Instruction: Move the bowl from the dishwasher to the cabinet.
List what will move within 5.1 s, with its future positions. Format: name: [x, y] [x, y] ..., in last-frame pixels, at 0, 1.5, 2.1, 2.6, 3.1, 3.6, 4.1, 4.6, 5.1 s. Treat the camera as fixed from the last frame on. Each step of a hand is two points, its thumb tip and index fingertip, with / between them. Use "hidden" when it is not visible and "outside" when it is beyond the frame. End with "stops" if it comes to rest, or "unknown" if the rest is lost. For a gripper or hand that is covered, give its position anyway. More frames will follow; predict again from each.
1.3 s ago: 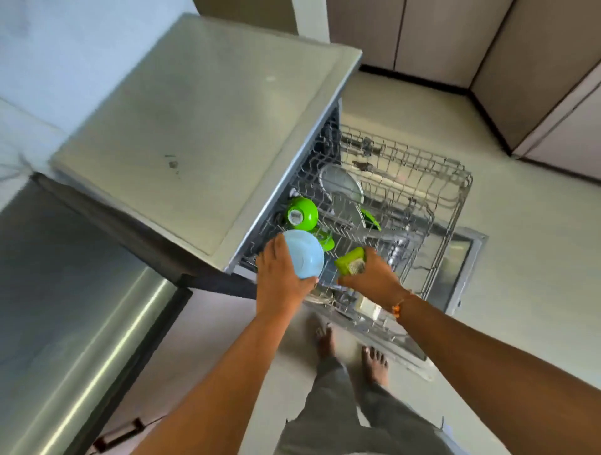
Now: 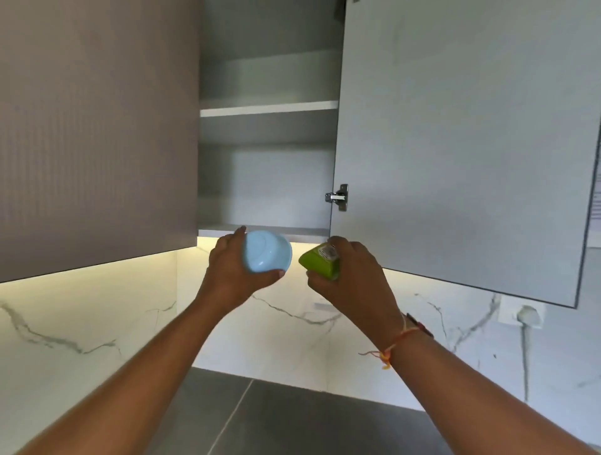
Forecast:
light blue bowl: [266, 252] [289, 227] [301, 223] stops
small olive-green square bowl: [320, 261] hidden hidden hidden [323, 228] stops
left hand: [281, 274]/[244, 229] [292, 219]/[276, 209] [293, 226]/[296, 222] [291, 224]/[293, 219] [279, 262]/[279, 246] outside unknown
right hand: [309, 276]/[326, 246] [300, 223]/[322, 218] unknown

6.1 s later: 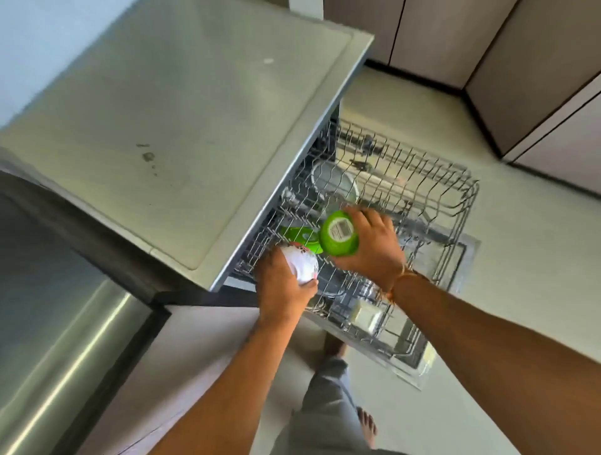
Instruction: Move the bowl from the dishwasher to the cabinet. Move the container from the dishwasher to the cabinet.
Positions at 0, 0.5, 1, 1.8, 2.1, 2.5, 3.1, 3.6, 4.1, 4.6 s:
white floral bowl: [298, 264] [113, 445] hidden hidden hidden hidden hidden hidden hidden hidden
round bright green bowl with barcode sticker: [340, 235] [204, 404] hidden hidden hidden hidden hidden hidden hidden hidden
left hand: [316, 283]/[279, 252] [188, 449]/[23, 434] unknown
right hand: [331, 261]/[347, 209] [207, 450]/[222, 311] unknown

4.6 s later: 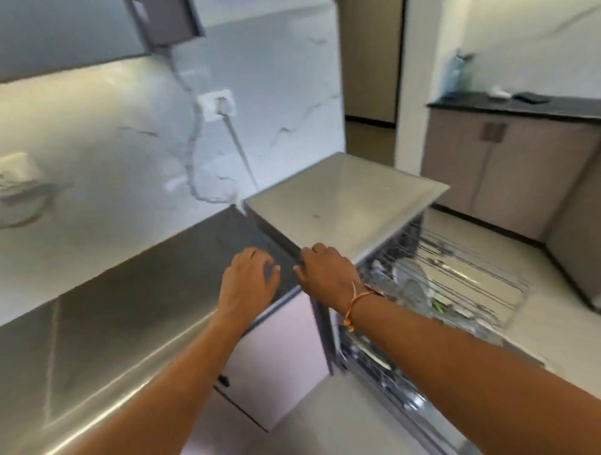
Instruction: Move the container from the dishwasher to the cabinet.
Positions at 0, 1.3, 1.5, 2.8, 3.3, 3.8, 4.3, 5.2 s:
small white square container: hidden [432, 345] [432, 345] [436, 358] [451, 327] [426, 303] [140, 247] outside
left hand: [275, 268]/[269, 266] [402, 319]/[394, 307] [400, 322]/[393, 310] [425, 359]/[439, 358] [445, 345]/[448, 333] [420, 326]/[417, 296] [172, 275]/[138, 222] outside
right hand: [295, 267]/[306, 260] [431, 319]/[438, 313] [443, 329]/[453, 321] [475, 378]/[485, 353] [454, 341]/[458, 311] [429, 320]/[418, 293] [166, 256]/[146, 215] outside

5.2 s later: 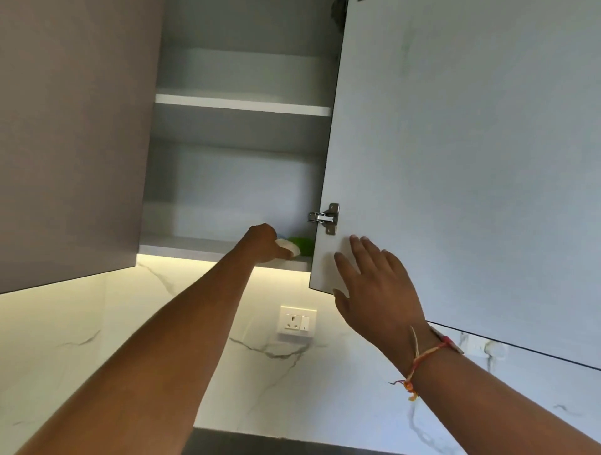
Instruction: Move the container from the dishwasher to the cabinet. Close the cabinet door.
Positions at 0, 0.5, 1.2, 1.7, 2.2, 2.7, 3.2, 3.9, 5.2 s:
small white square container: [287, 248] [297, 250] [397, 275] [397, 275] hidden hidden hidden hidden hidden
brown cabinet door with grey inner face: [465, 164] [465, 164] [500, 140] outside [352, 69] [246, 122] [253, 141] [264, 149] hidden
left hand: [293, 255]/[275, 246] [306, 253]/[287, 243] [531, 324]/[529, 260] [556, 419]/outside [194, 384]/[208, 273] [95, 301]/[95, 244] [122, 286]/[128, 244] [148, 271]/[154, 240] unknown
right hand: [336, 293]/[341, 255] [369, 293]/[372, 256] [572, 279]/outside outside/[600, 237] [244, 358]/[264, 237] [186, 301]/[167, 244] [209, 278]/[183, 244] [208, 269]/[194, 238] unknown

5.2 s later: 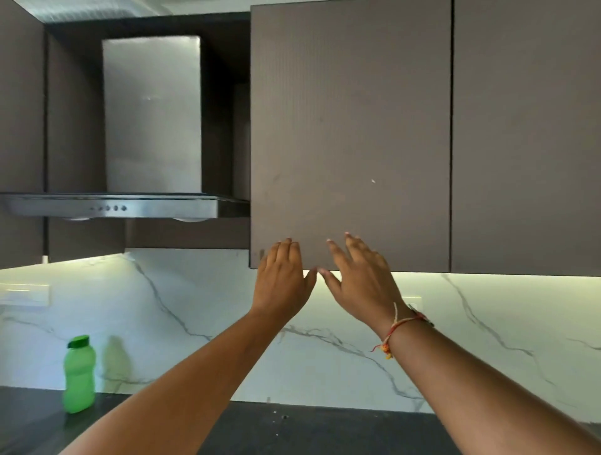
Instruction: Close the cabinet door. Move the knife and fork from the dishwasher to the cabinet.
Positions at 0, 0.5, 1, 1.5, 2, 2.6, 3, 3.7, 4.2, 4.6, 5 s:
brown cabinet door with grey inner face: [350, 136] [350, 136] [345, 144] [335, 143] [369, 123] [516, 107] [564, 111] [536, 175] [536, 175] hidden hidden
left hand: [315, 267]/[294, 242] [260, 267]/[256, 255] [257, 261]/[255, 258] [242, 277]/[245, 269] [281, 325]/[285, 309] [517, 358]/[496, 286] outside outside unknown
right hand: [323, 270]/[333, 242] [265, 268]/[274, 243] [259, 272]/[267, 249] [245, 280]/[231, 253] [309, 326]/[301, 283] [545, 390]/outside outside outside unknown

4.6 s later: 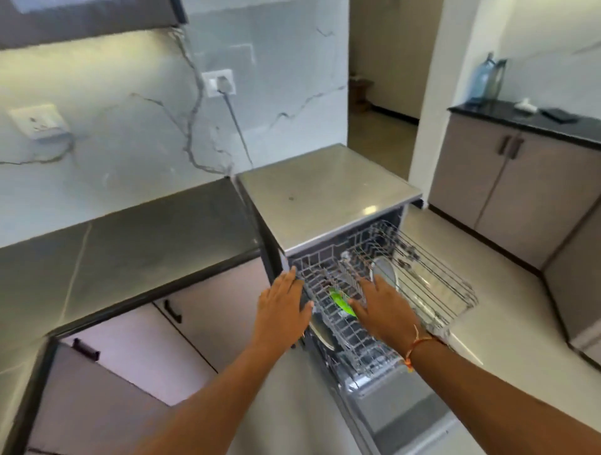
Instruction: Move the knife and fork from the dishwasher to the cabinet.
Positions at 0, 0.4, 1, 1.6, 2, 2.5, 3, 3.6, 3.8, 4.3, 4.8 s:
left hand: [311, 300]/[302, 277] [375, 339]/[363, 318] [378, 301]/[373, 296] [346, 301]/[348, 305] [327, 307]/[328, 310] [360, 293]/[360, 295] [404, 274]/[406, 272] stops
right hand: [350, 300]/[361, 279] [404, 335]/[416, 320] [405, 307]/[413, 310] [370, 310]/[369, 316] [361, 325]/[363, 321] [375, 306]/[378, 306] [418, 276]/[421, 277] [421, 279]/[420, 279] stops

